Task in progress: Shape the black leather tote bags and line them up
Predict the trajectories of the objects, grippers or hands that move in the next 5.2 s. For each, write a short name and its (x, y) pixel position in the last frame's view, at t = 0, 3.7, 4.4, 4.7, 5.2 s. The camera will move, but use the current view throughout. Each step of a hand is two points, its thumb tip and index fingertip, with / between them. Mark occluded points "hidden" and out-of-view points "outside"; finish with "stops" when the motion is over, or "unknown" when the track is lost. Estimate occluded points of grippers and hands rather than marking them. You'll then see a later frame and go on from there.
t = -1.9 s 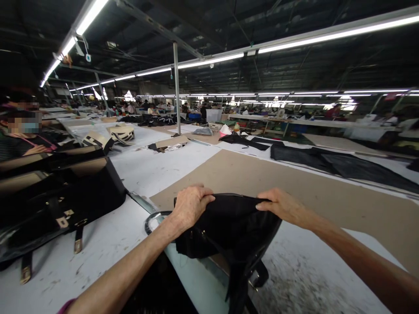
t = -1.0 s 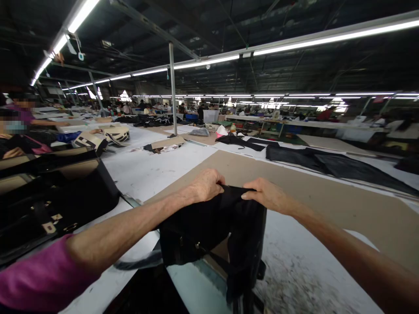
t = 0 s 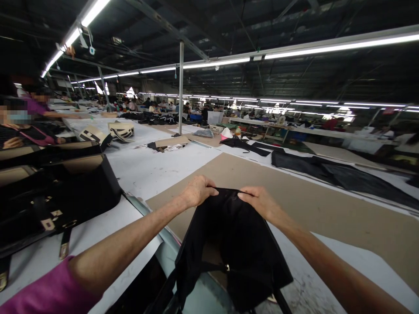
black leather tote bag: hidden (203, 232) (218, 235) (216, 238) (218, 241)
left hand: (217, 193)/(216, 196) (169, 198)/(178, 197) (181, 196)/(188, 191) (199, 197)/(219, 186) (213, 217)/(217, 205)
right hand: (240, 196)/(241, 202) (252, 248)/(246, 256) (253, 233)/(249, 222) (254, 221)/(244, 210) (252, 218)/(244, 207)

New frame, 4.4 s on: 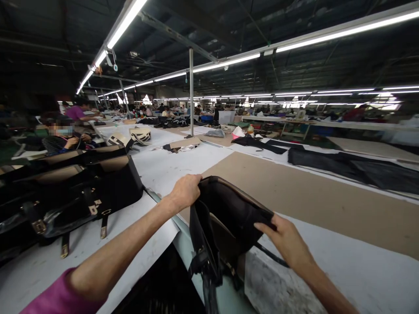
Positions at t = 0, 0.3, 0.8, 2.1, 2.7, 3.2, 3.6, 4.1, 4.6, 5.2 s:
black leather tote bag: (228, 222) (225, 224) (227, 227) (224, 220) (222, 223) (222, 224) (219, 228) (259, 238) (271, 248) (260, 249)
left hand: (194, 188)/(200, 185) (209, 189)/(227, 180) (222, 206)/(225, 196) (215, 185)/(214, 187) (214, 185)/(216, 186) (212, 184)/(214, 184) (210, 183)/(214, 177) (221, 205)/(210, 172) (195, 223)/(205, 197) (201, 216)/(207, 216)
right hand: (260, 223)/(257, 213) (260, 211)/(252, 202) (260, 209)/(252, 200) (253, 193)/(250, 188) (242, 186)/(243, 190) (226, 182)/(230, 189) (216, 183)/(215, 185) (255, 188)/(260, 196) (278, 200)/(284, 208) (249, 211)/(237, 201)

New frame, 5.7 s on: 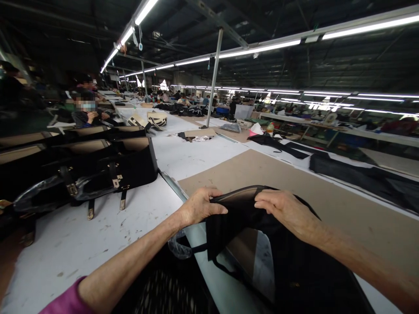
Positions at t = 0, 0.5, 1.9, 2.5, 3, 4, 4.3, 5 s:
black leather tote bag: (278, 249) (289, 252) (301, 258) (295, 259) (296, 255) (303, 250) (302, 252) (297, 253)
left hand: (229, 211)/(229, 206) (231, 203)/(229, 213) (253, 205)/(251, 203) (258, 200)/(250, 205) (263, 198)/(261, 196) (263, 195)/(265, 199) (263, 196)/(265, 201) (261, 194)/(262, 198)
right hand: (256, 203)/(264, 213) (259, 192)/(257, 190) (268, 196)/(266, 191) (268, 191)/(268, 200) (269, 191)/(267, 196) (294, 198)/(288, 195) (289, 199)/(287, 197) (287, 199)/(286, 204)

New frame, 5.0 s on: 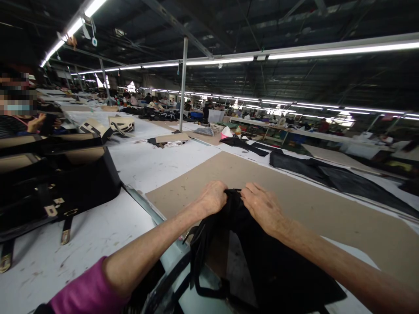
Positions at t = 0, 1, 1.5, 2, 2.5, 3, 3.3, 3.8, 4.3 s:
black leather tote bag: (255, 249) (259, 249) (257, 247) (261, 248) stops
left hand: (224, 197)/(226, 200) (235, 195)/(233, 194) (235, 192)/(236, 193) (240, 193)/(238, 196) (247, 196)/(255, 198) (252, 196)/(253, 200) (250, 195)/(251, 199) (246, 194)/(250, 197) (247, 193)/(257, 188)
right hand: (245, 198)/(246, 203) (250, 194)/(249, 197) (250, 192)/(249, 197) (259, 203)/(257, 191) (262, 200)/(260, 200) (263, 200)/(260, 199) (261, 200)/(261, 199) (262, 197)/(262, 201) (257, 197)/(253, 198)

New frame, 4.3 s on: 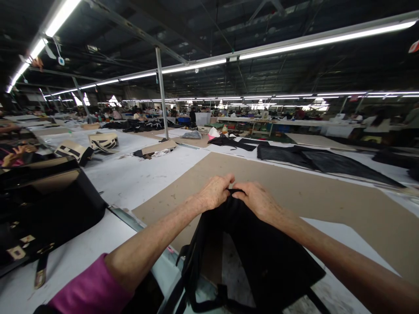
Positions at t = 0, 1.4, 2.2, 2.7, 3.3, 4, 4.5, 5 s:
black leather tote bag: (245, 249) (244, 248) (243, 246) (246, 246) (243, 247) (247, 248) (241, 253) (242, 258)
left hand: (227, 193)/(235, 185) (221, 194)/(219, 196) (232, 194)/(229, 198) (233, 192)/(235, 195) (228, 192)/(222, 194) (217, 190)/(215, 194) (201, 205)/(197, 211) (179, 256)/(181, 255)
right hand: (236, 194)/(233, 196) (231, 186)/(236, 197) (239, 192)/(246, 202) (239, 193)/(241, 199) (237, 195)/(243, 204) (224, 193)/(229, 200) (220, 193)/(228, 200) (223, 190)/(232, 197)

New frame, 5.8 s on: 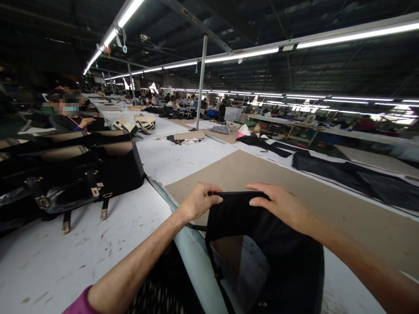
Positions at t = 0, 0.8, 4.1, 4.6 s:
right hand: (253, 197)/(246, 187) (230, 198)/(238, 208) unknown

